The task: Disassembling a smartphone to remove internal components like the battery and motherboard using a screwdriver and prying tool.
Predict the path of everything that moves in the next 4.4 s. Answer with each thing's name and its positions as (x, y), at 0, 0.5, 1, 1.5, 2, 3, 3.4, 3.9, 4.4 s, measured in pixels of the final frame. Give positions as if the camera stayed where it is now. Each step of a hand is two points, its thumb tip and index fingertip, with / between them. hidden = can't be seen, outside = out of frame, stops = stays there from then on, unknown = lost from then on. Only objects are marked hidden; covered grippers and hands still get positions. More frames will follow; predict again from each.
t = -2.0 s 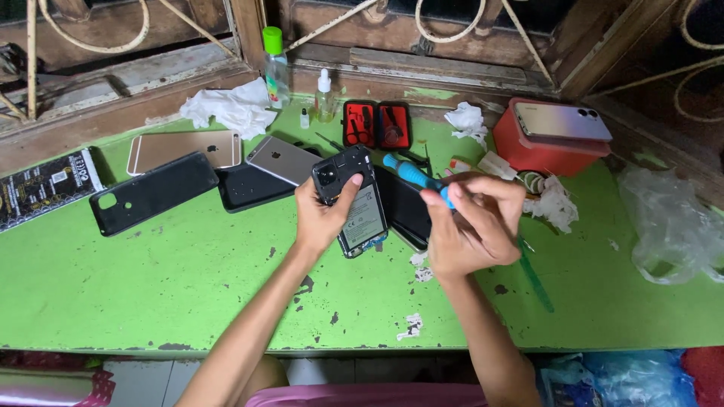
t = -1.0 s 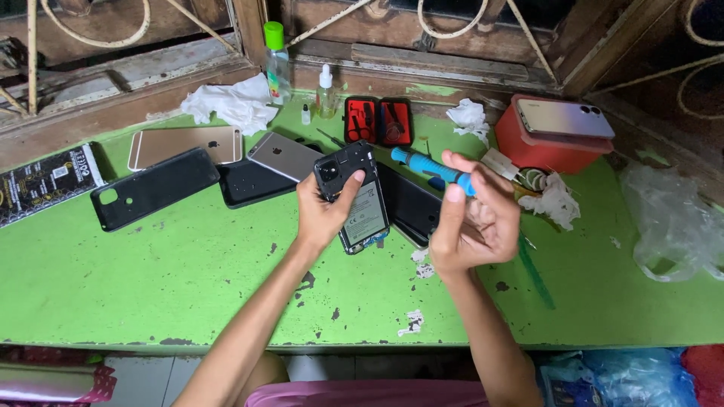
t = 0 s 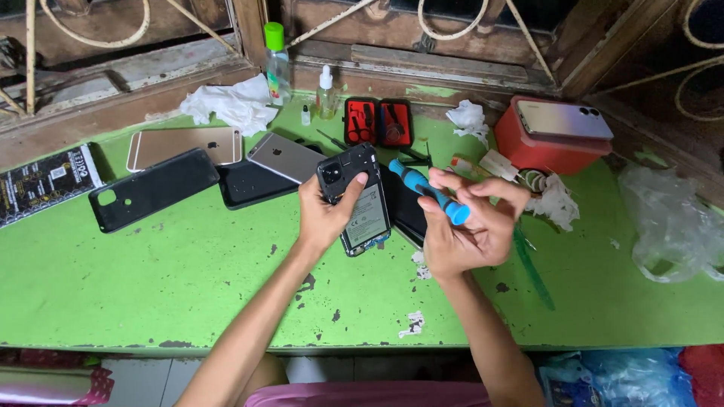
blue precision screwdriver: (423, 188) (436, 175) (434, 177) (431, 177) (439, 174) (442, 167) (430, 176) (445, 176) (468, 166)
left hand: (366, 178)/(362, 175) (370, 181)/(366, 179) (370, 179)/(366, 178) (369, 179)/(365, 176) (367, 180)/(365, 179) (367, 180)/(365, 176) (368, 178)/(366, 175) (371, 186)/(369, 182) (368, 190)/(363, 190)
right hand: (426, 195)/(467, 192) (454, 188)/(486, 187) (450, 188)/(494, 178) (436, 190)/(481, 194) (458, 183)/(520, 170) (465, 182)/(519, 161) (434, 188)/(473, 182) (462, 190)/(521, 170) (494, 175)/(552, 164)

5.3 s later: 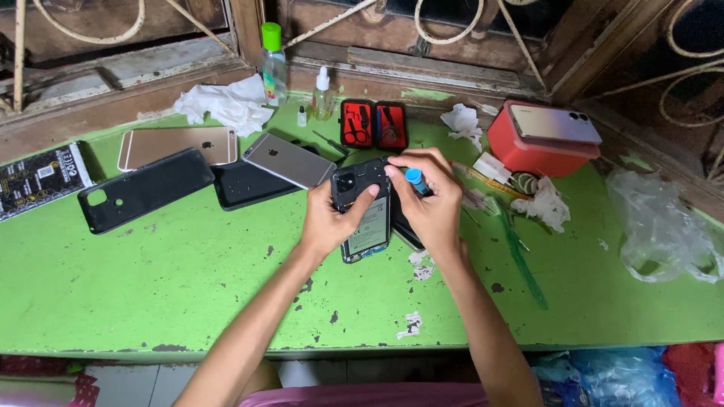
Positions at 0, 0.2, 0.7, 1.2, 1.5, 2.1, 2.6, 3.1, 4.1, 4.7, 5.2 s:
blue precision screwdriver: (420, 183) (420, 182) (427, 176) (427, 176) (423, 176) (432, 179) (414, 185) (418, 185) (434, 183) (436, 187) (433, 191)
right hand: (389, 166)/(390, 160) (389, 167)/(390, 164) (401, 168)/(402, 166) (399, 167)/(402, 166) (401, 169)/(403, 166) (397, 166)/(400, 164) (396, 162)/(395, 164) (395, 165)/(395, 166) (396, 168)/(398, 169) (401, 167)/(401, 170) (403, 171)/(402, 175)

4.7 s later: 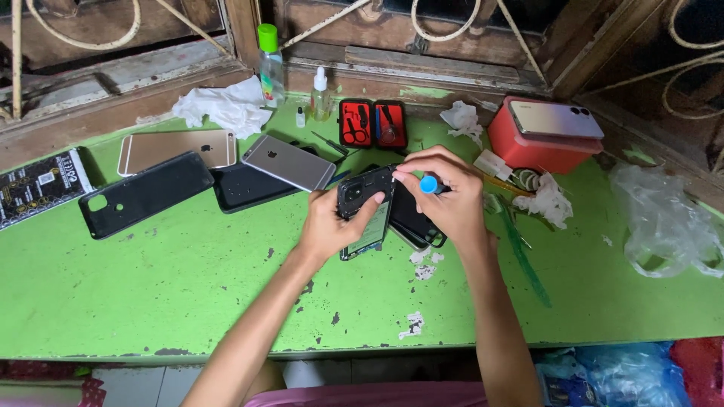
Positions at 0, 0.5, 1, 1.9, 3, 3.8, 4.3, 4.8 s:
opened black smartphone with exposed battery: (364, 214) (365, 214) (366, 214) (364, 215) (362, 220) (328, 242) (332, 241) (331, 229)
blue precision screwdriver: (434, 187) (432, 191) (430, 191) (439, 197) (425, 206) (420, 205) (430, 193) (405, 224)
black plastic motherboard cover: (364, 188) (365, 189) (366, 192) (365, 191) (368, 189) (357, 202) (357, 200) (346, 187)
left hand: (377, 197)/(376, 197) (379, 199)/(377, 193) (380, 200)/(376, 195) (380, 201)/(378, 195) (379, 200)/(380, 193) (368, 215)/(365, 202) (365, 211)/(366, 199) (356, 195)/(351, 193)
right hand: (399, 167)/(399, 170) (401, 172)/(400, 175) (406, 172)/(403, 175) (398, 173)/(400, 172) (410, 172)/(409, 184) (396, 201)/(396, 207) (395, 203)/(389, 199) (396, 251)/(392, 243)

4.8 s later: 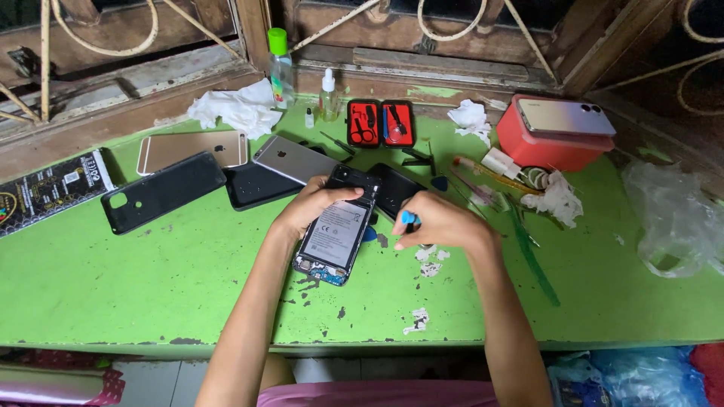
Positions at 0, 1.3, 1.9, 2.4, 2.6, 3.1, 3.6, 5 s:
opened black smartphone with exposed battery: (338, 226) (334, 197) (325, 190) (343, 201) (350, 207) (354, 207) (357, 212) (364, 224)
blue precision screwdriver: (411, 222) (405, 189) (419, 180) (452, 175) (450, 173) (447, 170) (447, 172) (479, 194)
black plastic motherboard cover: (353, 185) (321, 157) (307, 153) (333, 161) (342, 166) (346, 167) (350, 172) (368, 184)
left hand: (362, 193)/(358, 191) (333, 158)/(327, 164) (321, 149)/(314, 157) (347, 163)/(337, 167) (360, 168)/(348, 172) (364, 172)/(353, 175) (369, 177)/(359, 180) (376, 204)/(370, 192)
right hand: (402, 248)/(398, 240) (401, 197)/(403, 204) (408, 189)/(408, 193) (443, 180)/(444, 175) (441, 177)/(445, 171) (437, 170)/(447, 168) (440, 176)/(445, 167) (385, 207)/(386, 172)

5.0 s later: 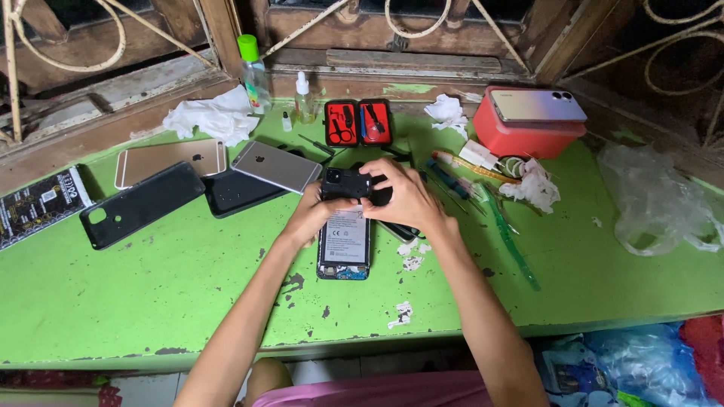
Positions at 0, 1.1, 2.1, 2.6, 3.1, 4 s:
opened black smartphone with exposed battery: (345, 224) (344, 224) (334, 217) (332, 215) (332, 215) (327, 209)
black plastic motherboard cover: (346, 184) (356, 166) (373, 163) (372, 170) (366, 180) (370, 159)
left hand: (355, 204)/(349, 192) (337, 202)/(333, 195) (326, 196)/(321, 192) (321, 194)/(315, 191) (320, 194)/(315, 190) (328, 188)/(319, 185)
right hand: (365, 206)/(363, 171) (374, 187)/(383, 153) (381, 181)/(395, 151) (379, 185)/(391, 154) (371, 196)/(374, 165) (383, 160)/(390, 145)

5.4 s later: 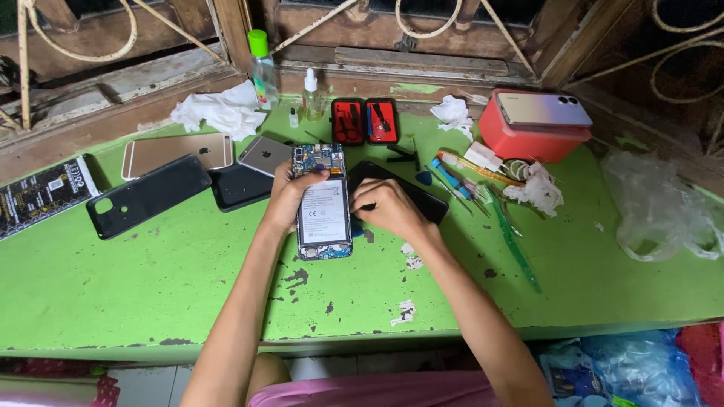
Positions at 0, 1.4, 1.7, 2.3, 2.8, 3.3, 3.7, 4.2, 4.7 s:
opened black smartphone with exposed battery: (322, 202) (345, 221) (345, 222) (346, 223) (342, 218) (341, 220) (345, 220) stops
left hand: (326, 175)/(319, 173) (353, 195)/(349, 188) (361, 194)/(357, 187) (361, 197)/(357, 188) (355, 195)/(351, 189) (355, 196)/(350, 189) (358, 196)/(353, 189) stops
right hand: (356, 209)/(354, 217) (359, 179)/(365, 165) (362, 180)/(367, 165) (367, 185)/(366, 167) (361, 179)/(363, 159) (368, 180)/(368, 160) (362, 181)/(365, 164) (363, 183)/(364, 162) (369, 182)/(366, 164)

